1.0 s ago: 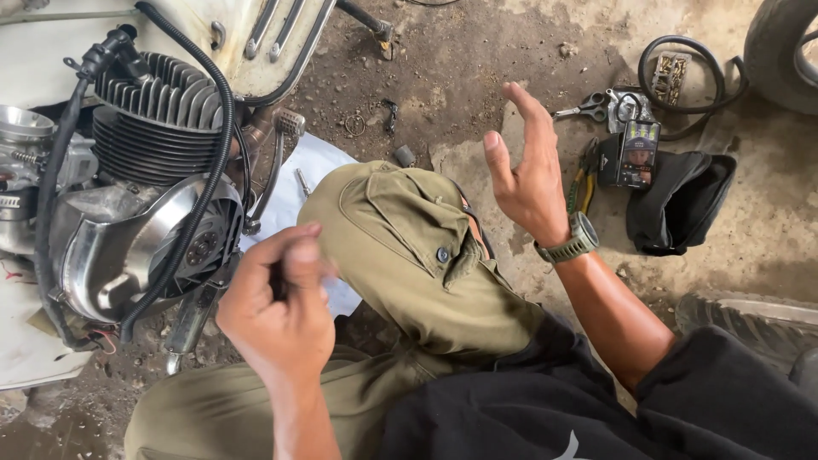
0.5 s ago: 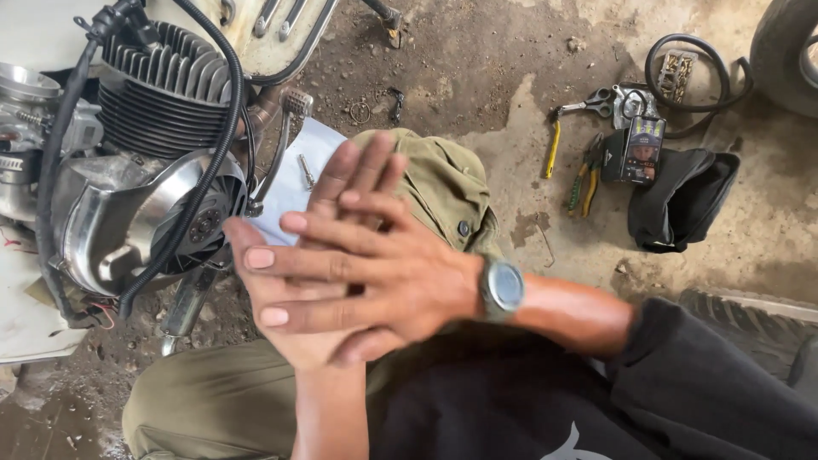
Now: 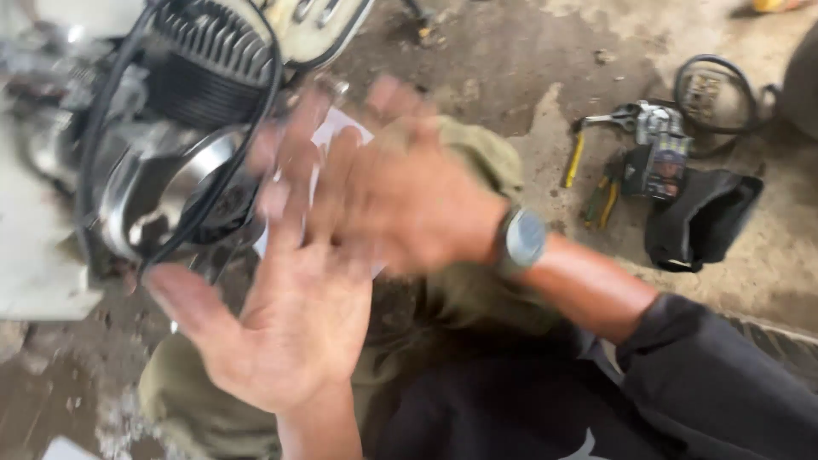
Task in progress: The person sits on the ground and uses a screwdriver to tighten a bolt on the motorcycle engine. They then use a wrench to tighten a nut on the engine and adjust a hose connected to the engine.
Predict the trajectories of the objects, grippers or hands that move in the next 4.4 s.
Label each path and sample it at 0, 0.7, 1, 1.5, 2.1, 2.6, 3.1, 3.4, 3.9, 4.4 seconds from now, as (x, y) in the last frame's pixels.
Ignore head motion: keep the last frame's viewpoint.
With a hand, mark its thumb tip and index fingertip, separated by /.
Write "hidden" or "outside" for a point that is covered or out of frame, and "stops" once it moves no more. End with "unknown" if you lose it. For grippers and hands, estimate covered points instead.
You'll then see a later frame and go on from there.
left hand: (164, 285)/(286, 167) outside outside outside outside outside (84, 368)/(90, 347) (132, 338)/(145, 321) outside (98, 210)/(89, 188)
right hand: (344, 247)/(300, 209) (307, 154)/(289, 122) (306, 142)/(302, 123) (296, 146)/(295, 126) (303, 136)/(303, 110) (298, 143)/(303, 111) (223, 222)/(218, 211) (240, 198)/(232, 186) (222, 126)/(209, 113) (158, 84)/(133, 66)

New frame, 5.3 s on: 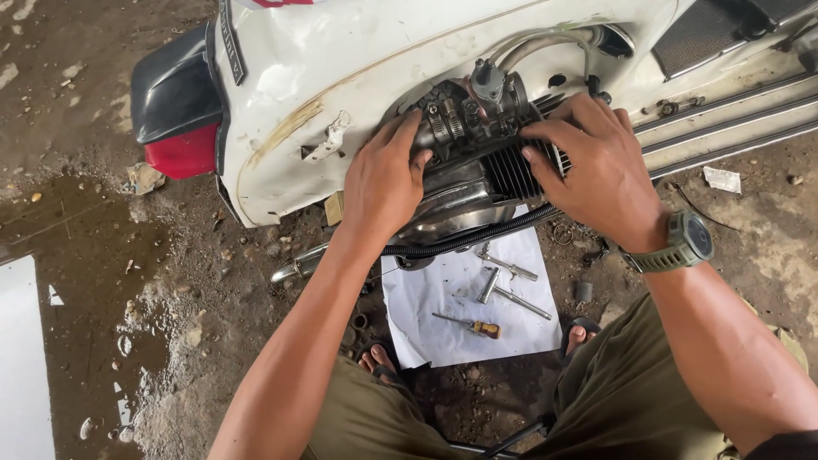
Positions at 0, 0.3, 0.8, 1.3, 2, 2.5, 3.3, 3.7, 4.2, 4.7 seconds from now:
left hand: (423, 152)/(416, 115) (408, 155)/(413, 115) (421, 147)/(415, 117) (424, 143)/(416, 119) (425, 143)/(413, 117) (425, 143)/(414, 118) (426, 142)/(413, 116) (426, 143)/(414, 113) (440, 146)/(427, 96) (442, 145)/(427, 93)
right hand: (531, 149)/(525, 135) (539, 150)/(543, 128) (585, 121)/(580, 106) (640, 88)/(624, 86) (631, 103)/(622, 78) (597, 141)/(605, 90) (600, 140)/(609, 93) (595, 141)/(610, 86) (586, 147)/(593, 90) (585, 148)/(592, 90)

